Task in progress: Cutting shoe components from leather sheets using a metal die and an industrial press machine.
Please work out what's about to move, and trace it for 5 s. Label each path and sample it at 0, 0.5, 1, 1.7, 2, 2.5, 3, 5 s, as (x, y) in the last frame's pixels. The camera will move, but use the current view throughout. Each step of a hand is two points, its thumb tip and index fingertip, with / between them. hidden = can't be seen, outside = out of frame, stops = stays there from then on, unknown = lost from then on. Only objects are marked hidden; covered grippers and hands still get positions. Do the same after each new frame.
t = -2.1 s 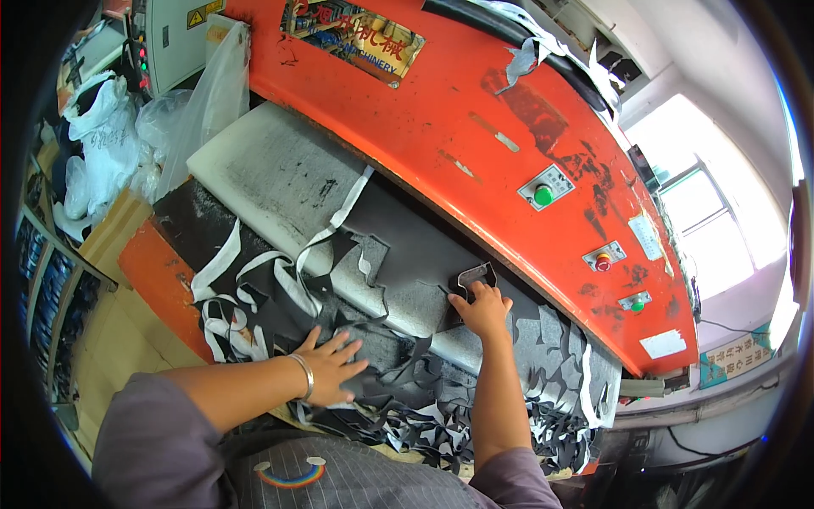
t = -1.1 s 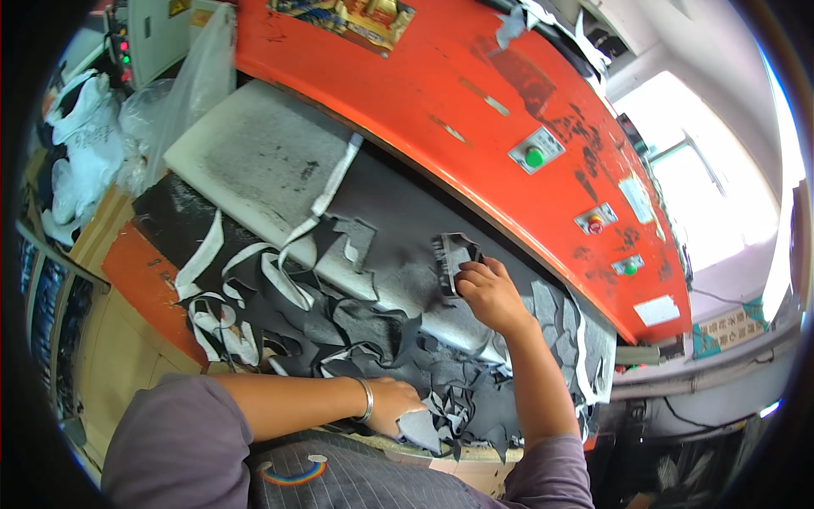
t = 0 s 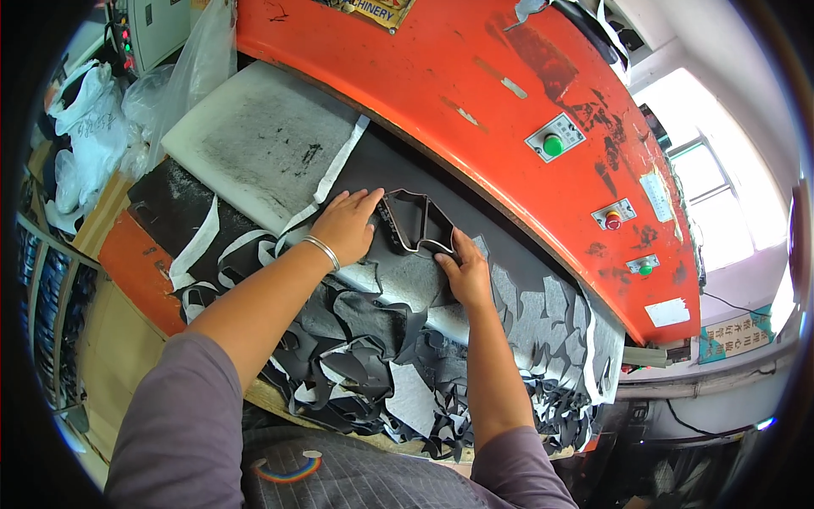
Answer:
metal cutting die: (416, 223) (400, 225) (415, 229) (413, 225) (424, 230) (400, 231) (416, 228) (408, 221)
left hand: (369, 228)/(378, 189) (364, 255)/(369, 214) (364, 268)/(366, 227) (362, 269)/(365, 246) (360, 277)/(362, 252) (366, 276)/(365, 245) (379, 266)/(379, 238) (360, 221)/(369, 182)
right hand: (439, 257)/(456, 230) (406, 212)/(400, 192) (436, 233)/(443, 235) (432, 233)/(438, 243) (447, 219)/(444, 213) (425, 220)/(419, 196) (433, 209)/(428, 190) (439, 227)/(451, 205)

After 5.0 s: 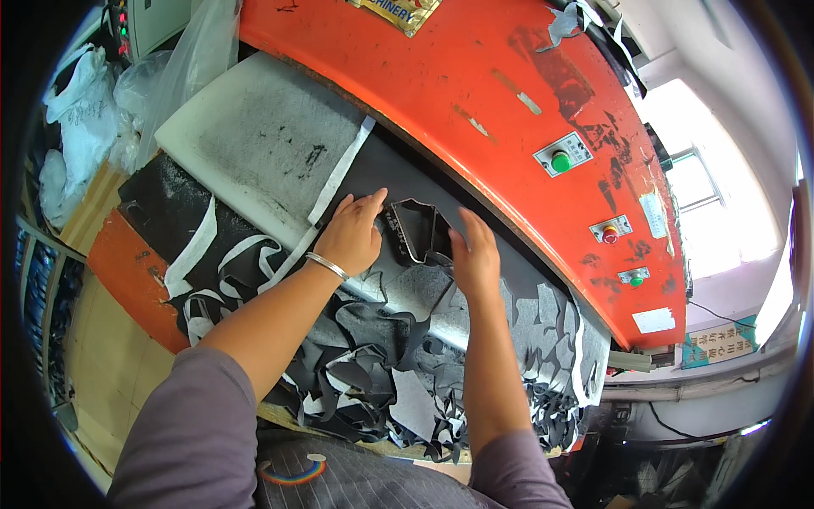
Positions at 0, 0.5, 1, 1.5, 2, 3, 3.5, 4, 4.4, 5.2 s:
metal cutting die: (417, 230) (424, 228) (422, 232) (432, 234) (442, 231) (446, 230) (449, 238) hidden hidden hidden
left hand: (369, 229)/(380, 190) (369, 242)/(380, 203) (373, 261)/(378, 218) (385, 270)/(387, 226) (400, 261)/(397, 215) (402, 261)/(400, 216) (401, 258)/(398, 213) (586, 290)/(572, 282) (569, 298)/(533, 304) (344, 430)/(321, 422)
right hand: (449, 237)/(461, 216) (450, 229)/(452, 240) (446, 258)/(482, 237) (439, 267)/(473, 222) (441, 267)/(482, 230) (442, 265)/(480, 228) (490, 275)/(529, 248) (666, 326)/(664, 330) (666, 334)/(668, 338) (597, 248)/(588, 229)

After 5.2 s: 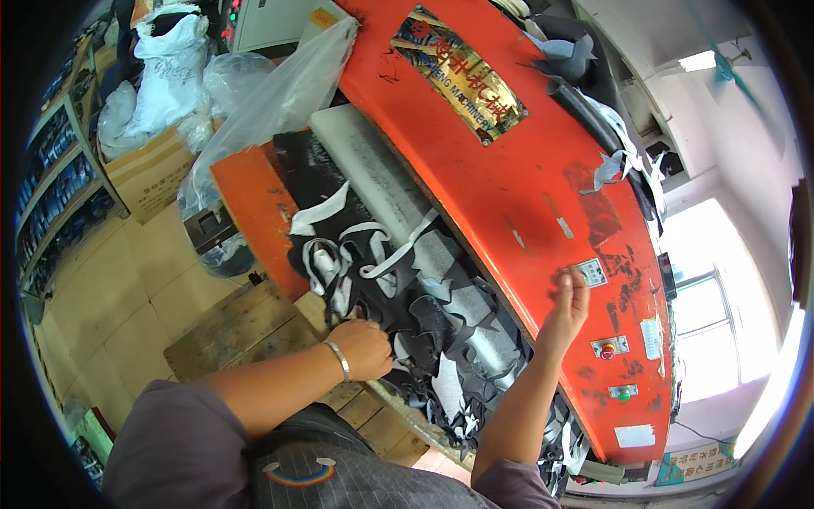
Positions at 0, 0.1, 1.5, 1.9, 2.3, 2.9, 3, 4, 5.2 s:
cut leather piece with grey backing: hidden hidden (399, 363) (388, 371) (368, 357) stops
left hand: (388, 364)/(371, 358) (391, 364)/(371, 358) (385, 352)/(367, 347) (369, 360)/(369, 345) (418, 242)/(420, 211) (423, 235)/(430, 206) (423, 234)/(431, 206) (426, 232)/(433, 198) (422, 226)/(435, 195)
right hand: (569, 279)/(568, 270) (551, 279)/(546, 274) (464, 229)/(462, 243) (452, 229)/(468, 238) (456, 266)/(494, 242) (456, 261)/(488, 245) (457, 260)/(490, 244) (460, 258)/(496, 243) (459, 255)/(500, 241)

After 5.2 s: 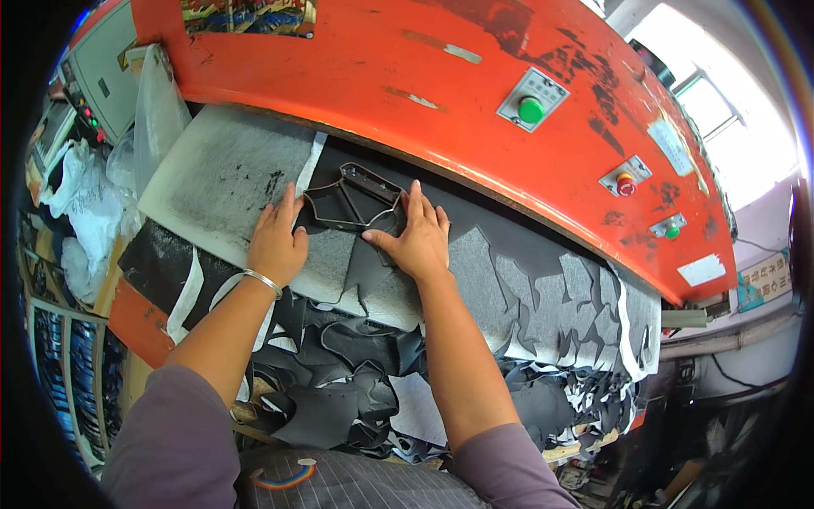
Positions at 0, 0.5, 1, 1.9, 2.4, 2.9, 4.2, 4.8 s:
metal cutting die: (355, 200) (343, 207) hidden hidden hidden (326, 241) (574, 397) (610, 411)
black leather sheet: (464, 214) (463, 236) (466, 208) stops
white cutting board: (229, 172) (215, 193) (222, 208) stops
cut leather piece with grey backing: (320, 414) (320, 414) (320, 414) (348, 413) hidden hidden hidden (536, 385)
left hand: (296, 229)/(286, 180) (298, 235)/(287, 188) (387, 243)/(381, 219) (331, 458)/(333, 412) (431, 469)/(442, 430) (408, 450)/(424, 413) (434, 360)/(440, 351) (532, 421)/(535, 398)
right hand: (367, 238)/(421, 183) (367, 241)/(416, 192) (636, 330)/(652, 308) (419, 502)/(435, 477) (413, 499)/(428, 479) (370, 313)/(375, 285) (568, 417)/(570, 415) (557, 415)/(573, 387)

